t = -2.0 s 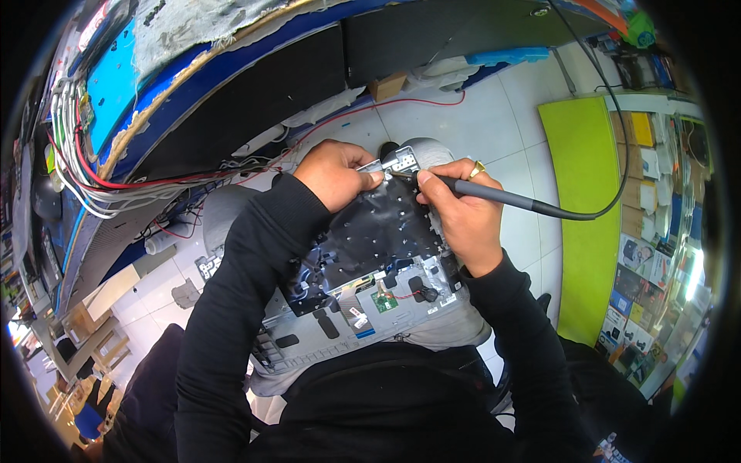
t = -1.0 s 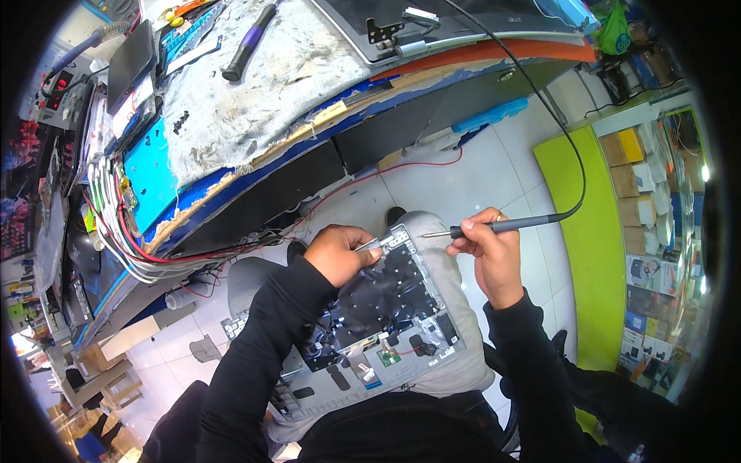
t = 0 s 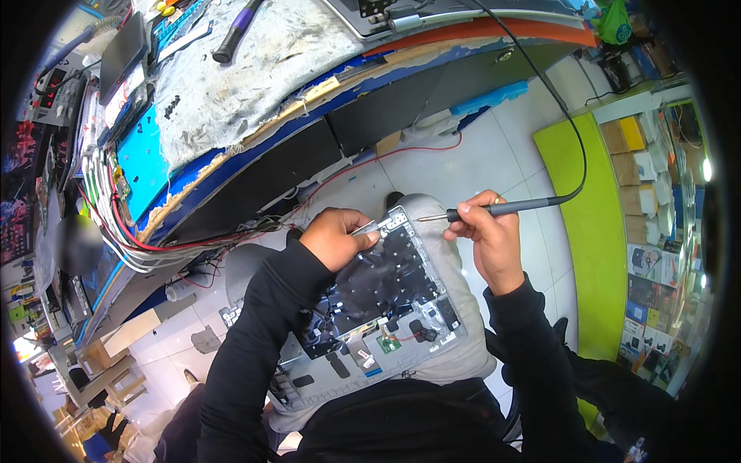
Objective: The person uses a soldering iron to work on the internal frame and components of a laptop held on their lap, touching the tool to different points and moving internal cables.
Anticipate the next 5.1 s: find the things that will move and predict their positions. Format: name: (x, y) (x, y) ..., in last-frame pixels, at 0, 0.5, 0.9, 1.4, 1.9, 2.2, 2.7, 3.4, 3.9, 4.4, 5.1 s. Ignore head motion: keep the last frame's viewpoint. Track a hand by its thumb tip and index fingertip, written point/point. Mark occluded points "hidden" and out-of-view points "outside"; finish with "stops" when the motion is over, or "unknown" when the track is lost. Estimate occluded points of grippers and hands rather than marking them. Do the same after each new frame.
grey corded soldering iron: (489, 211) (485, 218) (479, 225) (476, 228) (482, 225) (478, 228) (482, 225) (478, 221) (473, 224) (466, 228) (422, 246)
left hand: (377, 238)/(373, 238) (395, 244)/(385, 226) (396, 242)/(387, 232) (397, 242)/(387, 231) (397, 243)/(387, 231) (395, 242)/(387, 230) (397, 242)/(388, 229) (340, 275)/(339, 256) (344, 264)/(344, 258) stops
right hand: (464, 204)/(465, 211) (450, 216)/(457, 218) (434, 226)/(443, 228) (432, 229)/(439, 231) (436, 225)/(443, 228) (433, 228)/(440, 229) (438, 226)/(444, 227) (453, 218)/(455, 223) (451, 221)/(453, 224) (440, 226)/(444, 226) (374, 256)/(378, 247)

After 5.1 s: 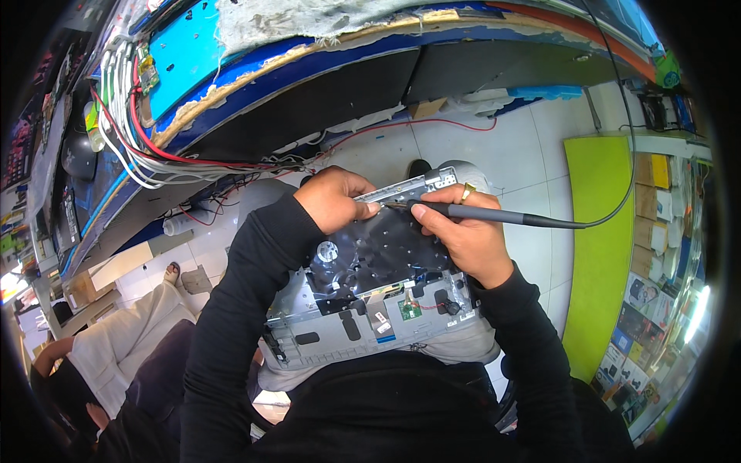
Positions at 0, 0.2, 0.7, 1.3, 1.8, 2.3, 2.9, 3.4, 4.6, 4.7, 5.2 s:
grey corded soldering iron: (468, 212) (466, 212) (464, 212) (466, 210) (502, 208) (476, 213) (447, 212) (447, 204) (448, 206) (448, 205) (471, 206)
left hand: (375, 211)/(373, 211) (375, 211)/(373, 209) (377, 210)/(375, 208) (375, 212)/(374, 209) (376, 211)/(375, 207) (356, 216)/(363, 210) stops
right hand: (417, 212)/(421, 204) (416, 213)/(420, 204) (417, 213)/(421, 205) (418, 209)/(422, 204) (456, 201)/(458, 196) (428, 213)/(430, 206) (397, 216)/(402, 210) (396, 207)/(401, 205) (395, 209)/(399, 206) (396, 208)/(401, 206) (422, 205)/(425, 204)

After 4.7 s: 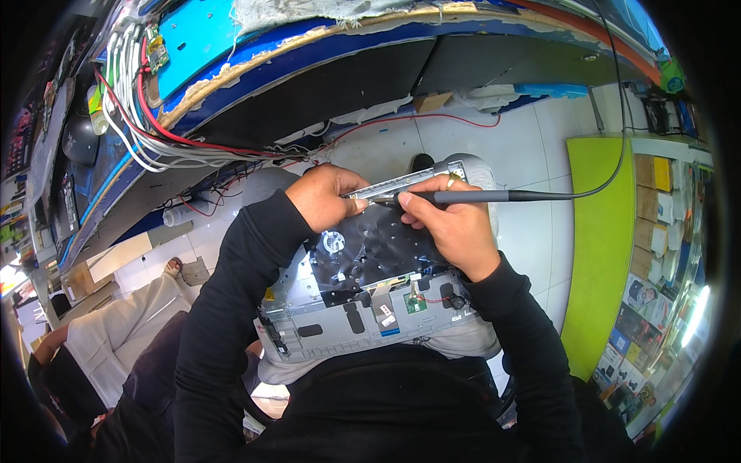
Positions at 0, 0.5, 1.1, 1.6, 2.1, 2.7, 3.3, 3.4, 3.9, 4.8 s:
grey corded soldering iron: (456, 197) (479, 199) (503, 206) (495, 209) (493, 208) (500, 215) (505, 218) (505, 218) (505, 220) (494, 232)
laptop top case with keyboard backplate: (369, 258) (369, 258) (368, 258) (365, 260) (360, 263) (357, 265) (355, 271) stops
left hand: (364, 204)/(370, 201) (365, 206)/(372, 201) (346, 212)/(359, 196) (325, 222)/(340, 204) (315, 224)/(333, 207) (302, 232)/(311, 209) (305, 334)/(304, 308) (311, 333)/(307, 304) (311, 322)/(306, 296) (285, 321)/(254, 296)
right hand: (404, 199)/(408, 197) (431, 196)/(433, 196) (483, 196)/(481, 198) (470, 202)/(469, 203) (473, 202)/(471, 201) (486, 208)/(482, 207) (490, 209)/(483, 209) (489, 210)/(483, 210) (488, 211)/(481, 210) (478, 225)/(472, 222)

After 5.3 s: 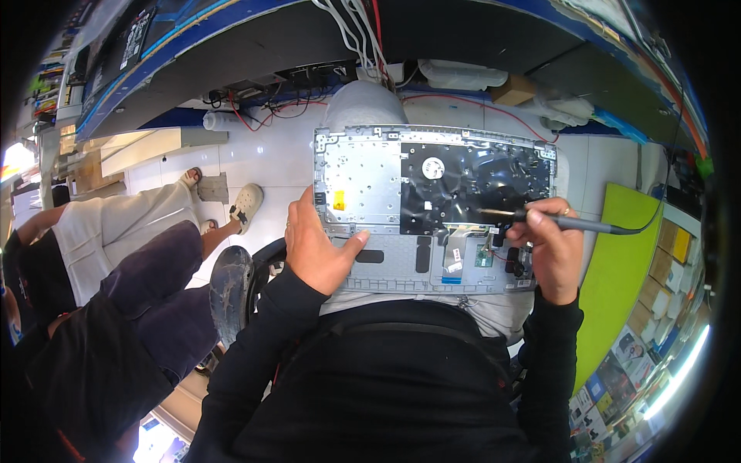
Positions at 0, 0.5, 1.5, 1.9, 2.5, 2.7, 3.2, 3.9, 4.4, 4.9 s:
grey corded soldering iron: (550, 220) (462, 232) (457, 228) (458, 223) (459, 228) (458, 228) (459, 223) (460, 214) stops
right hand: (530, 212)/(527, 209) (413, 237)/(420, 229) (410, 231)/(415, 224) (410, 228)/(415, 224) (415, 232)/(419, 222) (414, 232)/(418, 223) (414, 225)/(417, 220) stops

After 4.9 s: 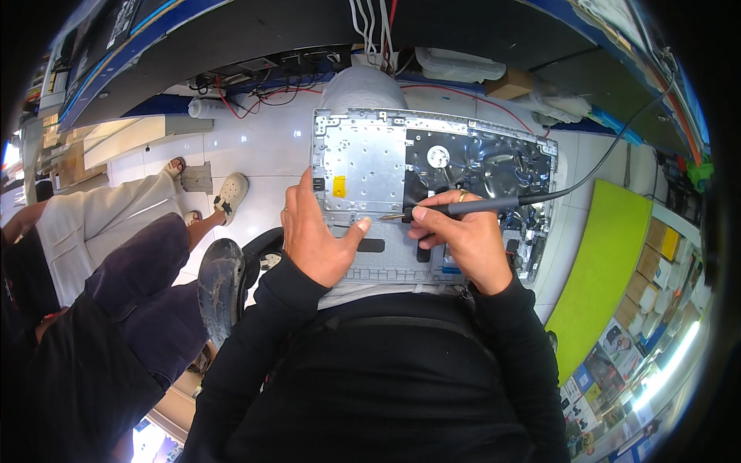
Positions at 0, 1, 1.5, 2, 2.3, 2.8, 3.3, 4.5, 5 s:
grey corded soldering iron: (463, 207) (477, 218) (478, 221) (477, 220) (494, 225) (522, 226) (518, 230) (506, 233) (506, 232)
left hand: (357, 223)/(313, 167) (354, 221)/(312, 170) (354, 222)/(311, 171) (354, 222)/(313, 170) (358, 223)/(309, 169) (357, 224)/(312, 168) (355, 226)/(310, 173) (379, 236)/(409, 223) (389, 247)/(411, 222)
right hand: (418, 211)/(420, 209) (434, 217)/(435, 214) (433, 217)/(435, 216) (435, 216)/(437, 215) (460, 218)/(458, 217) (493, 216)/(491, 215) (479, 225)/(479, 219) (465, 230)/(465, 223) (466, 230)/(466, 221)

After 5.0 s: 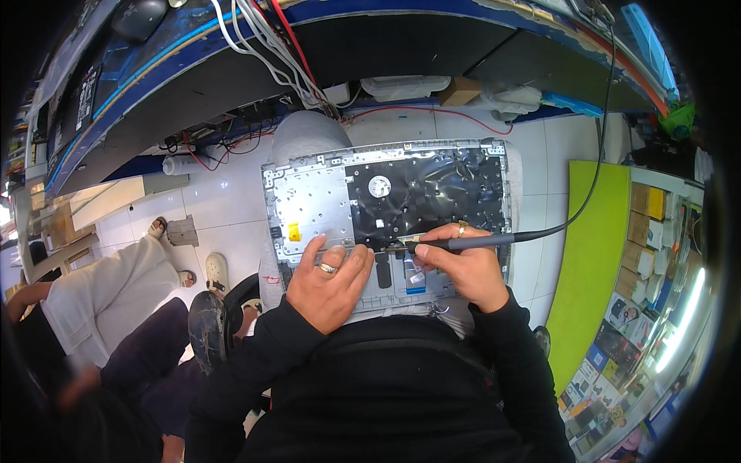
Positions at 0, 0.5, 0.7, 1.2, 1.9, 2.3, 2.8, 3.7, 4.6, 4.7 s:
grey corded soldering iron: (463, 243) (463, 244) (462, 243) (464, 242) (464, 241) (467, 241) (462, 242) (461, 241) (474, 233) (475, 232)
right hand: (421, 250)/(422, 240) (420, 251)/(421, 242) (422, 249)/(422, 242) (422, 249)/(422, 240) (421, 247)/(422, 241) (425, 245)/(424, 239) (422, 249)/(422, 241) (421, 249)/(421, 240) (438, 235)/(436, 227) (438, 235)/(435, 227)

